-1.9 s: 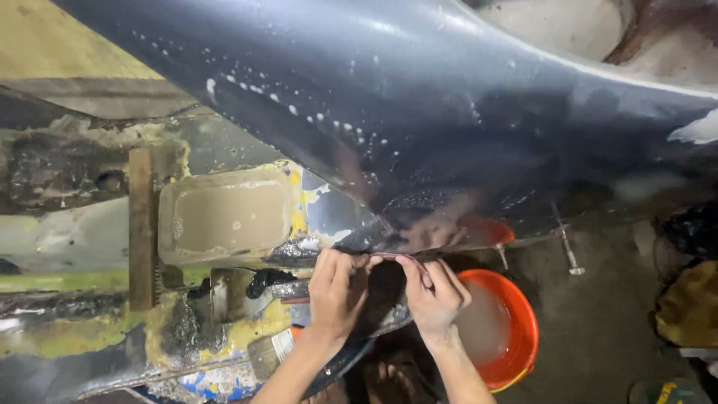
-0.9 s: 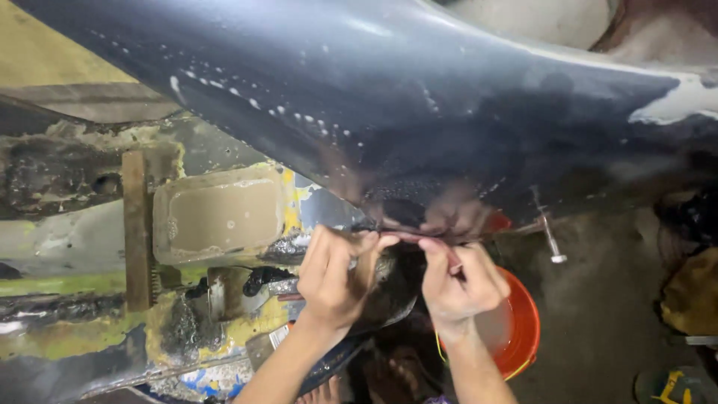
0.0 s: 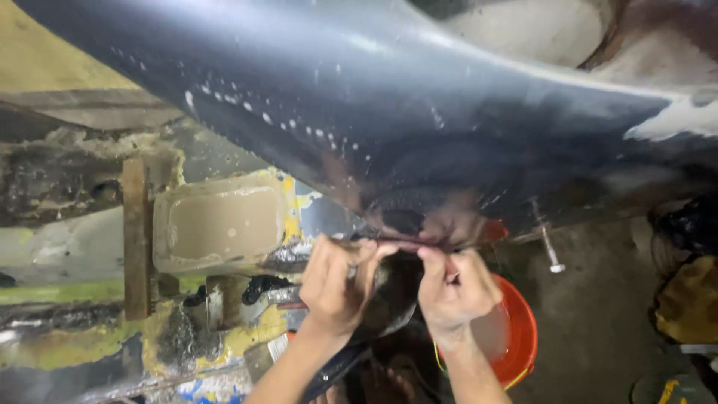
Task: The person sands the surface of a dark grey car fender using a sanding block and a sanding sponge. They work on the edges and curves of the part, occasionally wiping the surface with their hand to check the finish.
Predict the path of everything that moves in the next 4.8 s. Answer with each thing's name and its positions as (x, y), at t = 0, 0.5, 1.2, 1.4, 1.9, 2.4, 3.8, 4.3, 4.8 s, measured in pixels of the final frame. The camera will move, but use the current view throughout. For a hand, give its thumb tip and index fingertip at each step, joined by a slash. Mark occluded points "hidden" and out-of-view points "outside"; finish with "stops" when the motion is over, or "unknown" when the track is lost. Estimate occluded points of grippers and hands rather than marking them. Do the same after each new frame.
reddish-brown sandpaper stick: (411, 247) (389, 262) (409, 246) (382, 263) (387, 262) (388, 258) (402, 249) (399, 255) (390, 260)
left hand: (390, 249)/(366, 254) (364, 264)/(346, 286) (374, 243)/(363, 252) (354, 269)/(347, 277) (358, 266)/(345, 278) (359, 258)/(342, 280) (372, 247)/(358, 251) (367, 258)/(347, 282) (361, 270)/(358, 273)
right hand: (433, 248)/(439, 276) (396, 266)/(410, 286) (414, 237)/(427, 276) (387, 265)/(397, 278) (391, 263)/(398, 278) (405, 260)/(418, 285) (414, 251)/(428, 280) (416, 261)/(431, 287) (402, 262)/(420, 292)

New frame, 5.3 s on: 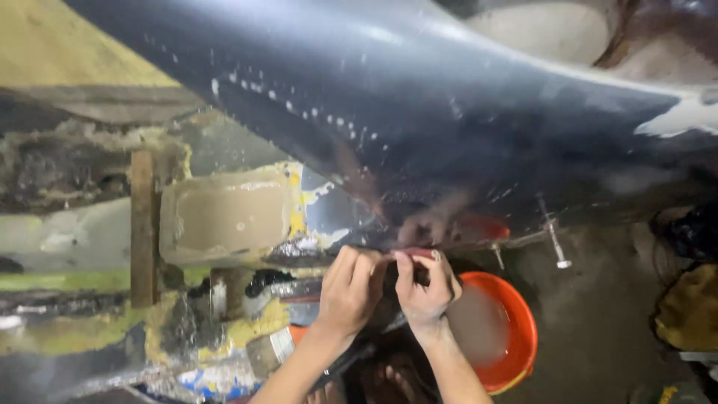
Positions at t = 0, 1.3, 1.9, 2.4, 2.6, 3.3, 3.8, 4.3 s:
reddish-brown sandpaper stick: (411, 254) (488, 230) (406, 266) (393, 267) (413, 247) (413, 268) (411, 303) (426, 290)
left hand: (381, 260)/(375, 268) (383, 327)/(373, 298) (389, 329)/(376, 296) (389, 331)/(375, 299) (389, 332)/(376, 300) (391, 338)/(377, 302) (383, 338)/(378, 304) (385, 338)/(377, 301)
right hand: (401, 256)/(411, 260) (500, 220)/(492, 240) (404, 262)/(378, 260) (395, 278)/(369, 258) (388, 268)/(369, 260) (400, 254)/(384, 253) (395, 296)/(387, 305) (407, 279)/(404, 297)

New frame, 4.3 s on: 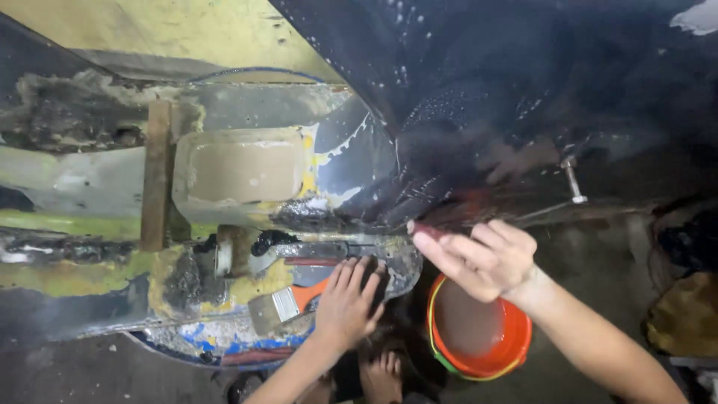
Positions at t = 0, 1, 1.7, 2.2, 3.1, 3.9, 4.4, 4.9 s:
reddish-brown sandpaper stick: (438, 236) (463, 199) (462, 200) (469, 205) (474, 216) (467, 221) (470, 228) (466, 322)
right hand: (418, 226)/(416, 239) (480, 188)/(449, 187) (464, 193)/(454, 186) (485, 202)/(462, 202) (480, 210)/(463, 221) (458, 213)/(466, 225) (432, 233)/(461, 215) (434, 274)/(467, 277)

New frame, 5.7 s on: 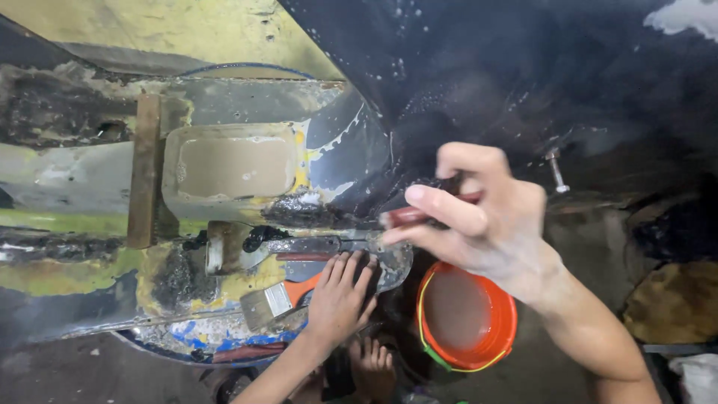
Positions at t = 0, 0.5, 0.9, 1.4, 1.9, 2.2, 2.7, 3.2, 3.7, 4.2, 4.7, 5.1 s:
reddish-brown sandpaper stick: (429, 209) (525, 95) (539, 123) (485, 161) (503, 157) (470, 206) (704, 151) outside (658, 83) (482, 160) (431, 179) outside
left hand: (376, 296)/(371, 262) (373, 300)/(367, 269) (362, 311)/(368, 263) (325, 341)/(365, 270) (340, 340)/(361, 269) (348, 334)/(362, 273) (357, 327)/(364, 272) (358, 321)/(368, 262) (357, 323)/(369, 263) (359, 324)/(367, 265) (357, 322)/(367, 266) (369, 316)/(369, 273)
right hand: (383, 238)/(420, 198) (506, 57)/(521, 56) (499, 98)/(502, 100) (454, 136)/(449, 142) (466, 135)/(471, 143) (424, 186)/(439, 191) outside outside (643, 32)/(666, 36) (472, 125)/(477, 125) (425, 159)/(438, 151) outside

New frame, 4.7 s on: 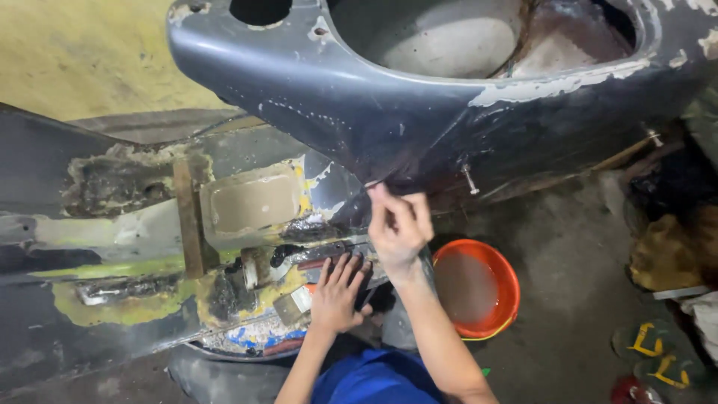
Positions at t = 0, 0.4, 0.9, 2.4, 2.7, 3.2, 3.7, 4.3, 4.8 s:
reddish-brown sandpaper stick: (383, 204) (384, 95) (427, 117) (588, 106) (470, 130) (466, 131) (414, 178) (383, 214) (369, 228)
left hand: (368, 309)/(368, 264) (374, 302)/(369, 269) (357, 307)/(342, 277) (355, 301)/(343, 273) stops
right hand: (378, 191)/(382, 188) (356, 83)/(356, 82) (430, 102)/(455, 129) (596, 88)/(609, 74) (457, 104)/(458, 108) (466, 105)/(455, 129) (409, 149)/(416, 152) (383, 204)/(384, 210) (367, 224)/(364, 222)

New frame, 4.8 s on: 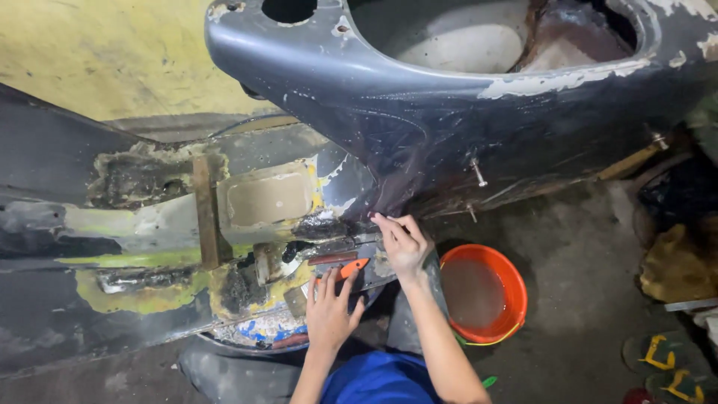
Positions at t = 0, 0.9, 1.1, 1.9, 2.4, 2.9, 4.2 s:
reddish-brown sandpaper stick: (381, 222) (383, 222) (392, 203) (386, 198) (393, 209) (390, 221) (392, 210)
left hand: (362, 297)/(354, 272) (362, 301)/(355, 274) (362, 300)/(354, 275) (364, 311)/(359, 281) (367, 308)/(358, 286) (369, 316)/(358, 290) (368, 314)/(357, 288)
right hand: (380, 218)/(376, 216) (361, 227)/(390, 239) (383, 209)/(403, 218) (382, 195)/(384, 199) (389, 207)/(389, 208) (379, 220)/(386, 219) (380, 203)/(391, 206)

